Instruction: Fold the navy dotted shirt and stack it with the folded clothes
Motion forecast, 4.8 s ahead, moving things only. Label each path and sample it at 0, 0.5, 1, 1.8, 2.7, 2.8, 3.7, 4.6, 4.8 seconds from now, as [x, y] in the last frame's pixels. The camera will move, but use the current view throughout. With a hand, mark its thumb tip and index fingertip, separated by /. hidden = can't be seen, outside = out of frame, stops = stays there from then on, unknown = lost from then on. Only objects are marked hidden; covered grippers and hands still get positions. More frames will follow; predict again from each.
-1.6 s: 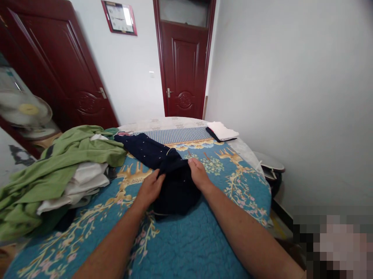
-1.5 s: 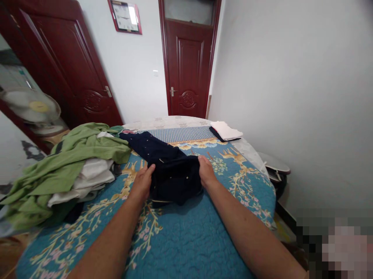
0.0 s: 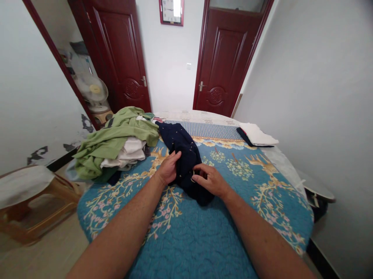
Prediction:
navy dotted shirt: [186, 158] [185, 159] [194, 158] [196, 157] [188, 157] [187, 157] [183, 157] [187, 157] [188, 157]
left hand: [182, 152]/[184, 149] [168, 144]/[171, 141] [145, 143]/[144, 138] [160, 149]/[157, 147] [182, 162]/[175, 153] [182, 165]/[174, 155] [161, 157]/[163, 153] [192, 174]/[187, 170] [191, 186]/[191, 187]
right hand: [194, 175]/[192, 168] [219, 160]/[218, 158] [260, 156]/[262, 154] [269, 155]/[271, 153] [195, 183]/[193, 182] [201, 167]/[199, 166] [208, 146]/[209, 146] [223, 164]/[223, 159] [231, 160]/[230, 159]

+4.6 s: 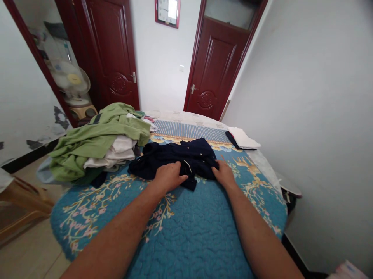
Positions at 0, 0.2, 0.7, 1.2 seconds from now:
navy dotted shirt: [180, 159] [181, 159] [192, 166] [186, 168]
left hand: [185, 175]/[180, 171] [185, 187]/[185, 188] [193, 190]/[188, 188] [170, 163]/[170, 162]
right hand: [214, 166]/[214, 160] [222, 162]/[220, 161] [240, 161]/[239, 156] [213, 187]/[209, 185]

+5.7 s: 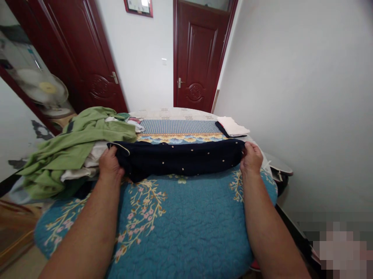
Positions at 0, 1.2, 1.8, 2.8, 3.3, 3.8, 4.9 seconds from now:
navy dotted shirt: [177, 158] [180, 160] [183, 162] [184, 179] [178, 108] [181, 99] [187, 146]
right hand: [244, 144]/[245, 142] [244, 144]/[248, 140] [245, 147]/[245, 144] [242, 177]/[240, 182] unknown

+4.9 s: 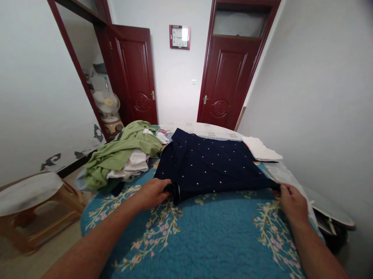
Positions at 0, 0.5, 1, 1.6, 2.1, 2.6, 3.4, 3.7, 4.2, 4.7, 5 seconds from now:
navy dotted shirt: [209, 164] [205, 174] [200, 171] [198, 171] [200, 170] [203, 174] [202, 177] [203, 176] [205, 187] [206, 163] [207, 164]
left hand: [168, 195]/[170, 193] [163, 165]/[159, 173] [148, 167]/[149, 167] [158, 200]/[163, 193] [152, 221]/[167, 214] [149, 219]/[164, 214] [148, 219]/[152, 221] [152, 201]/[155, 205] [146, 209]/[148, 210] [165, 148]/[163, 147] [161, 166]/[156, 161]
right hand: [282, 186]/[278, 184] [281, 188]/[279, 192] [284, 193]/[281, 195] [271, 196]/[267, 190] [283, 202]/[280, 198] [272, 207]/[273, 202] [281, 211]/[277, 209] [287, 218]/[281, 210] [299, 228]/[287, 223] [263, 166]/[264, 164] [263, 173]/[265, 167]

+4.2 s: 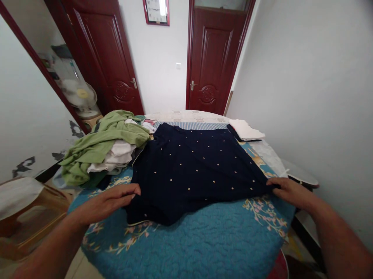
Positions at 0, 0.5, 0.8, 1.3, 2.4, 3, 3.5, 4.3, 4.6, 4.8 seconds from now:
navy dotted shirt: [194, 169] [194, 148] [195, 148] [196, 157] [193, 155] [192, 153] [191, 154] stops
left hand: [134, 196]/[137, 198] [151, 136]/[149, 136] [149, 155]/[142, 151] [140, 167]/[138, 163] [136, 168]/[136, 162] [140, 165]/[139, 161] [177, 157]/[176, 152] [169, 154]/[166, 153] stops
right hand: [276, 192]/[267, 190] [247, 145]/[249, 143] [247, 151]/[249, 146] [260, 161]/[258, 160] [268, 166]/[266, 163] [268, 164]/[267, 163] [250, 155]/[253, 154] [251, 154]/[251, 151] stops

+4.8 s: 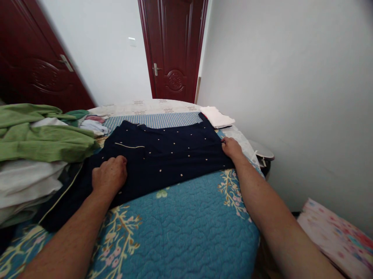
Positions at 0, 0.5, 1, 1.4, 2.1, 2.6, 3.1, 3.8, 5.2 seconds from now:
left hand: [126, 161]/[125, 162] [125, 162]/[125, 162] [125, 161]/[125, 162] [125, 161]/[125, 162] [124, 161]/[125, 162] [122, 160]/[122, 160] [120, 162]/[121, 160] [159, 176]/[158, 161] [162, 175]/[154, 160]
right hand: [224, 143]/[222, 141] [229, 140]/[227, 137] [231, 142]/[228, 141] [227, 144]/[230, 145] [229, 141]/[229, 142] [228, 139]/[226, 132] [221, 142]/[219, 134] [169, 173]/[170, 157] [244, 160]/[241, 157]

